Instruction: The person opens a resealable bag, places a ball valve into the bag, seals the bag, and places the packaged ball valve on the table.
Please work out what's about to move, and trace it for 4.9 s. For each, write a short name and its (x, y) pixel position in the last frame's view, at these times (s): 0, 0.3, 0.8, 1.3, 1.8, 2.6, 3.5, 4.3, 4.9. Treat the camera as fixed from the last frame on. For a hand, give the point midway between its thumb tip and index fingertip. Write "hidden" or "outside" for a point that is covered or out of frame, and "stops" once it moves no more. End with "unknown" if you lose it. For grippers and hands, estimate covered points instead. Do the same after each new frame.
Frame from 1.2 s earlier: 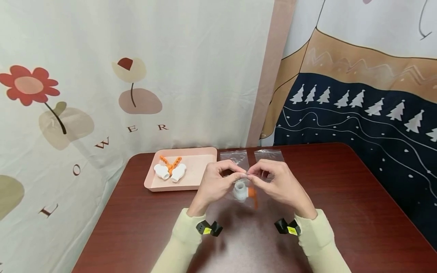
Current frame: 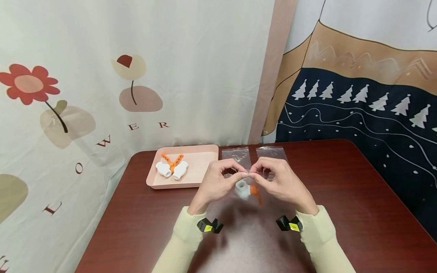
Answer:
left hand: (242, 175) (240, 175) (242, 176) (242, 177) (241, 176) (240, 174) (237, 172) (233, 170) (231, 168)
right hand: (245, 178) (245, 178) (244, 178) (247, 179) (247, 178) (251, 177) (255, 176) (261, 174) (266, 174)

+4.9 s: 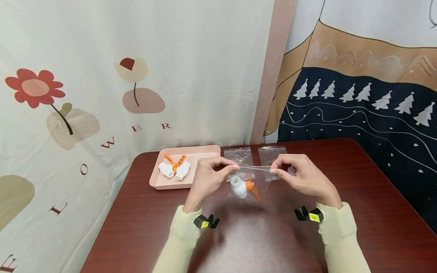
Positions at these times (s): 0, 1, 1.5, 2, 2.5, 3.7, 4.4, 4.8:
clear resealable bag containing a white and orange ball valve: (247, 184) (248, 190) (249, 193) (249, 190) (244, 185) (243, 178) (250, 179) (264, 176)
left hand: (233, 168) (244, 176) (244, 178) (241, 175) (232, 169) (229, 163) (226, 163) (222, 163)
right hand: (268, 174) (245, 179) (245, 180) (249, 179) (254, 176) (254, 167) (248, 167) (261, 161)

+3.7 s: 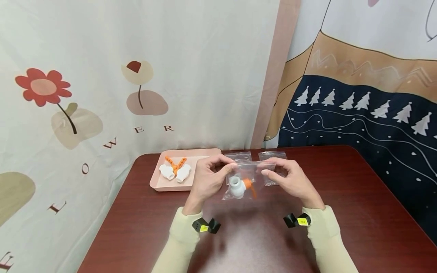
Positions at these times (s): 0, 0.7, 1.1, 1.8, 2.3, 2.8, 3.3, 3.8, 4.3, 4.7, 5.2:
clear resealable bag containing a white and orange ball valve: (244, 181) (251, 182) (265, 180) (294, 187) (298, 215) (295, 236) stops
left hand: (231, 166) (227, 166) (223, 166) (204, 183) (203, 187) stops
right hand: (255, 171) (249, 170) (262, 165) (290, 173) (292, 198) (288, 218) (290, 220) (300, 224) (298, 209) (289, 190) (274, 176)

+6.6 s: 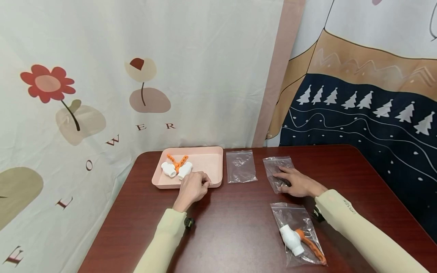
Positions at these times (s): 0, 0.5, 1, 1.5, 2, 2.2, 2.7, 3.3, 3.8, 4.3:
empty clear resealable bag: (281, 174) (283, 176) (282, 176) (282, 176) (282, 177) (281, 177) (281, 178) (282, 173) (283, 169) (283, 166)
right hand: (271, 182) (272, 176) (281, 153) (284, 159) (279, 165) (279, 165) (281, 165) (282, 155) (285, 150) (287, 147)

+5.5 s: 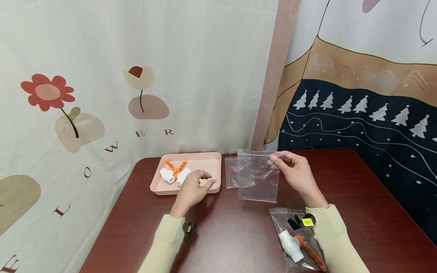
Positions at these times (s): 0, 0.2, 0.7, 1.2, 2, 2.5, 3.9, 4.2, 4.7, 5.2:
empty clear resealable bag: (258, 176) (253, 179) (245, 189) (249, 197) (244, 194) (240, 193) (241, 192) (242, 192) (244, 196) (245, 194)
left hand: (207, 180) (211, 173) (226, 167) (235, 181) (229, 184) (232, 185) (236, 190) stops
right hand: (265, 157) (259, 160) (249, 171) (244, 178) (246, 171) (234, 185) (235, 188) (236, 189) (242, 191) (247, 189)

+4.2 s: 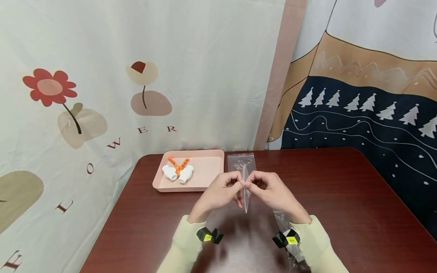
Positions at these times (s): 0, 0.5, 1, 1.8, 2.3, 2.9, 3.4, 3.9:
empty clear resealable bag: (246, 191) (247, 194) (249, 193) (244, 193) (244, 197) (247, 191) (249, 190) (255, 188)
left hand: (239, 188) (240, 191) (238, 190) (225, 189) (218, 192) (223, 191) (225, 189) (229, 176)
right hand: (240, 187) (246, 190) (251, 188) (260, 190) (257, 189) (255, 185) (252, 180) (256, 174)

